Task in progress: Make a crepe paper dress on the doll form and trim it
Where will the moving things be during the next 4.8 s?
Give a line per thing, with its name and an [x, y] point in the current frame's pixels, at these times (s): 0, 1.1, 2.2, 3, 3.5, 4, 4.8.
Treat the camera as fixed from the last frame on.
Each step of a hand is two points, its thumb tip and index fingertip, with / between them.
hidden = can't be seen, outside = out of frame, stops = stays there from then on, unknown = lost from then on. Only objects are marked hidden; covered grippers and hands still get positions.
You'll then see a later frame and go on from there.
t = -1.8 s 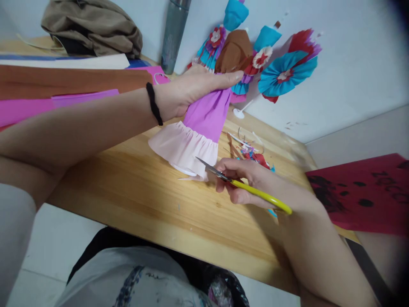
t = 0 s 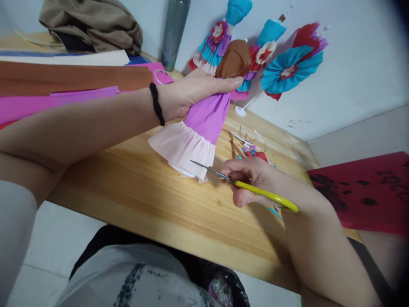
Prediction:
doll form with purple, pink and brown crepe paper dress: [208, 117] [210, 118] [212, 122] [212, 123] [211, 119] [207, 98] [204, 89]
left hand: [243, 78]/[247, 88] [246, 76]/[246, 85] [248, 84]/[247, 91] [248, 85]/[246, 95] [248, 79]/[247, 85] [234, 61]/[234, 73] [239, 73]/[243, 65]
right hand: [230, 206]/[227, 188] [233, 211]/[224, 188] [249, 213]/[226, 191] [239, 212]/[224, 192] [235, 211]/[230, 192] [230, 203]/[230, 188] [226, 192]/[226, 179]

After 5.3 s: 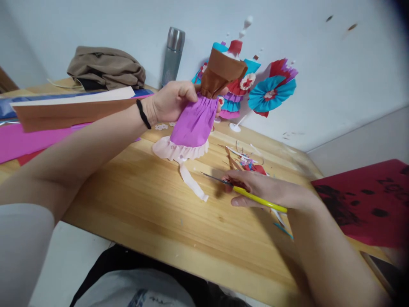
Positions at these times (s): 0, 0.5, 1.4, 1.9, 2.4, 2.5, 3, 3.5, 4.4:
doll form with purple, pink and brown crepe paper dress: [197, 116] [200, 114] [210, 123] [210, 128] [211, 133] [212, 134] [214, 138] stops
yellow-handled scissors: [242, 192] [228, 189] [255, 186] [258, 189] [257, 193] [256, 193] [252, 199] stops
left hand: [197, 100]/[222, 92] [213, 100]/[219, 94] [216, 97]/[219, 102] [217, 103]/[221, 109] [220, 109]/[221, 117] [222, 110]/[224, 119] [220, 113]/[229, 122] [219, 114]/[227, 123] [218, 115]/[226, 113]
right hand: [228, 205]/[218, 186] [231, 197]/[212, 175] [250, 198]/[222, 189] [259, 202]/[224, 195] [256, 208]/[228, 199] [254, 208]/[226, 200] [245, 220]/[226, 205] stops

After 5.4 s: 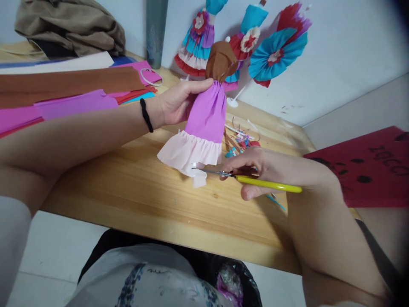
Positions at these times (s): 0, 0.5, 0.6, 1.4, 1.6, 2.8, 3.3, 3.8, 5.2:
doll form with purple, pink and brown crepe paper dress: [207, 113] [207, 106] [206, 104] [204, 100] [205, 99] [210, 112] [211, 113] [210, 114] [211, 110]
left hand: [214, 81]/[221, 90] [208, 74]/[220, 76] [208, 71]/[219, 77] [208, 66]/[218, 71] [206, 67]/[216, 71] [215, 81]/[232, 87] [216, 82]/[225, 91] [216, 83]/[226, 90] [216, 78]/[226, 87]

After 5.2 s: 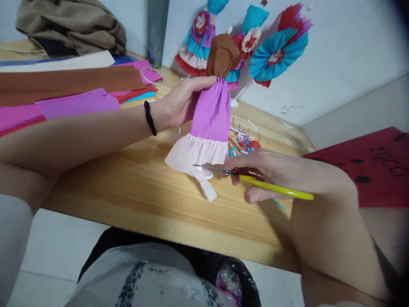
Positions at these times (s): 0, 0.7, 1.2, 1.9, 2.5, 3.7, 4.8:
doll form with purple, pink and brown crepe paper dress: [212, 109] [212, 107] [212, 107] [213, 106] [212, 108] [211, 108] [211, 99]
left hand: [218, 78]/[227, 86] [212, 77]/[225, 83] [211, 77]/[223, 82] [212, 77]/[223, 82] [214, 79]/[225, 85] [213, 77]/[223, 84] [207, 68]/[221, 73]
right hand: [238, 204]/[226, 183] [243, 203]/[223, 184] [248, 206]/[224, 185] [238, 201]/[225, 183] [245, 206]/[222, 183] [239, 203]/[227, 186] [240, 199]/[220, 179]

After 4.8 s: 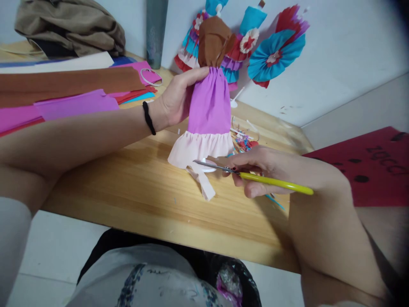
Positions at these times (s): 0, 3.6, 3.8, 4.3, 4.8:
left hand: [205, 69]/[219, 74] [213, 65]/[220, 71] [207, 64]/[216, 64] [203, 60]/[214, 66] [203, 62]/[214, 66]

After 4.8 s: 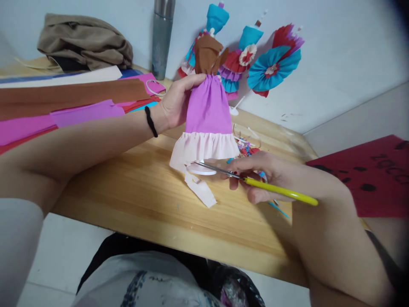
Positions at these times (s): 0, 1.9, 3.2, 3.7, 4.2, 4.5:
yellow-handled scissors: [255, 183] [243, 184] [248, 182] [261, 185] [264, 179] [261, 177]
left hand: [205, 76]/[215, 80] [221, 71]/[218, 46] [234, 80]/[234, 73] [233, 76]/[233, 74] [222, 74]/[221, 82] [211, 70]/[215, 76]
right hand: [240, 204]/[224, 187] [236, 207]/[224, 188] [238, 203]/[230, 186] [254, 212]/[238, 188] [263, 202]/[237, 185] [258, 195]/[236, 188]

